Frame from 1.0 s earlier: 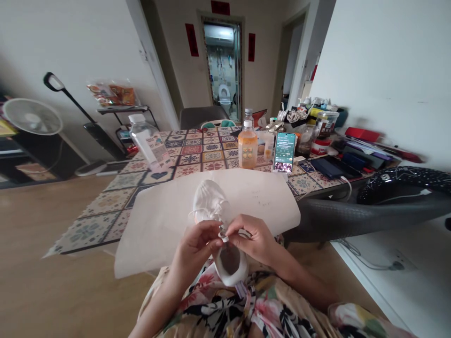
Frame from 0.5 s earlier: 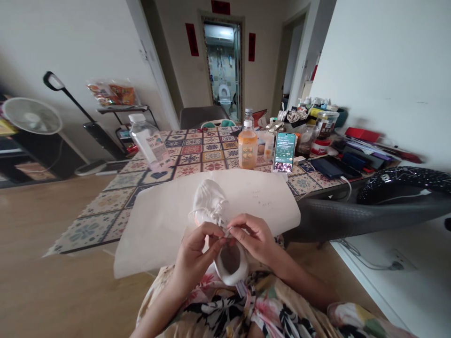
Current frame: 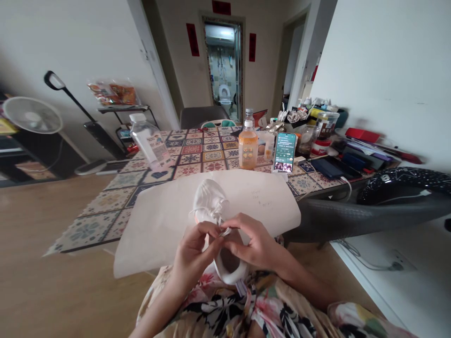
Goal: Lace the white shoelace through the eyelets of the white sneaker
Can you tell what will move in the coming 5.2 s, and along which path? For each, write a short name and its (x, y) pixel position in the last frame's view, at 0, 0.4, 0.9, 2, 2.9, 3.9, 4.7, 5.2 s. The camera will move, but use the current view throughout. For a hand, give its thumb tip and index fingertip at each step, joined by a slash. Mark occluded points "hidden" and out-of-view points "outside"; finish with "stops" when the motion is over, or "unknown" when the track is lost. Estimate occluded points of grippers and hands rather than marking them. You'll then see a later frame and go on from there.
white shoelace: (221, 227) (224, 227) (223, 230) (221, 232) (226, 241) (216, 246) (219, 241) (220, 239)
left hand: (220, 237)/(217, 240) (222, 239)/(220, 241) (219, 236)/(221, 237) (208, 222)/(210, 227) (223, 243)/(220, 242) (172, 287)/(181, 289) (156, 313)/(162, 307) unknown
right hand: (226, 242)/(219, 231) (230, 230)/(228, 224) (223, 238)/(221, 237) (233, 263)/(239, 262) (239, 280)/(245, 289) (229, 245)/(224, 245) (268, 243)/(268, 258) (261, 235)/(258, 241)

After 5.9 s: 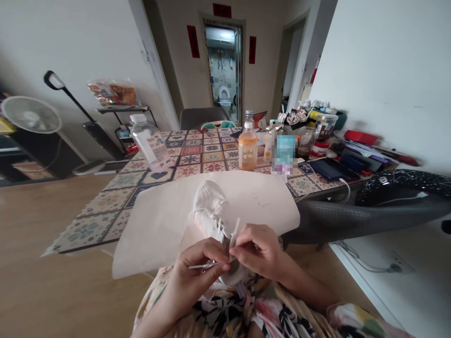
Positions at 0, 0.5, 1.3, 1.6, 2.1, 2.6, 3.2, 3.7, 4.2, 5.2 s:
white shoelace: (227, 246) (222, 248) (220, 234) (219, 237) (221, 239) (219, 233) (221, 231) (219, 229) (221, 230) (219, 239)
left hand: (231, 265)/(227, 271) (223, 254)/(219, 261) (168, 227)/(164, 231) (174, 228)/(178, 227) (201, 250)/(197, 259) (210, 246)/(214, 249) (222, 240)/(222, 236) (221, 239)/(221, 241) (222, 242)/(218, 247) (214, 225)/(214, 233)
right hand: (232, 253)/(236, 257) (229, 256)/(224, 261) (276, 208)/(272, 215) (260, 214)/(260, 225) (243, 238)/(244, 243) (229, 244)/(229, 244) (224, 242)/(220, 244) (226, 238)/(216, 243) (228, 237)/(222, 229) (230, 254)/(231, 259)

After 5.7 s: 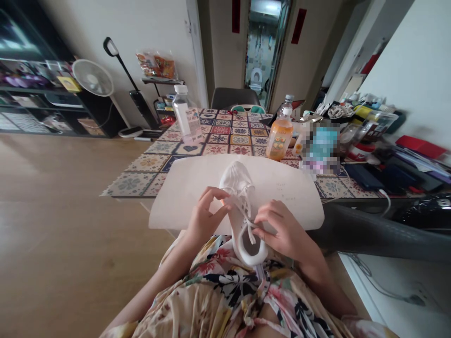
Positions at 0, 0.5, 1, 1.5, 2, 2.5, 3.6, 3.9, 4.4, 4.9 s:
white sneaker: (242, 212) (241, 212) (242, 212) (241, 209) (240, 213) (236, 203) stops
left hand: (231, 205)/(232, 203) (245, 226)/(246, 225) (239, 226)/(245, 224) (247, 216)/(243, 221) (241, 224)/(235, 231) (152, 209)/(171, 218) (247, 220)/(243, 225) (244, 217)/(241, 221) (230, 206)/(227, 211) (205, 194)/(207, 200)
right hand: (255, 229)/(254, 228) (274, 252)/(273, 257) (254, 223)/(254, 226) (252, 219)/(248, 219) (255, 222)/(255, 226) (318, 189)/(310, 199) (251, 222)/(247, 222) (247, 220)/(246, 221) (273, 216)/(268, 217) (278, 202)/(275, 217)

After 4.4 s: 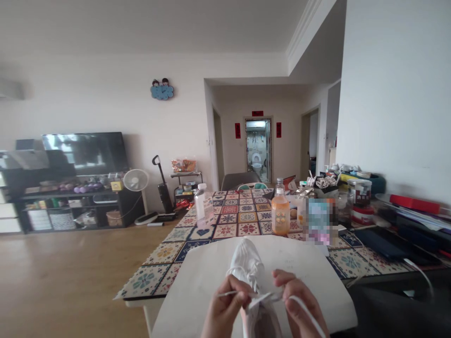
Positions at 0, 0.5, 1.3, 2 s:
white sneaker: (252, 290) (252, 290) (254, 299) (257, 311)
left hand: (245, 291)/(243, 302) (222, 280)/(223, 291) (239, 314)/(240, 324) (266, 317)/(264, 302)
right hand: (288, 301)/(285, 304) (292, 284)/(297, 308) (284, 320)/(280, 327) (265, 306)/(262, 315)

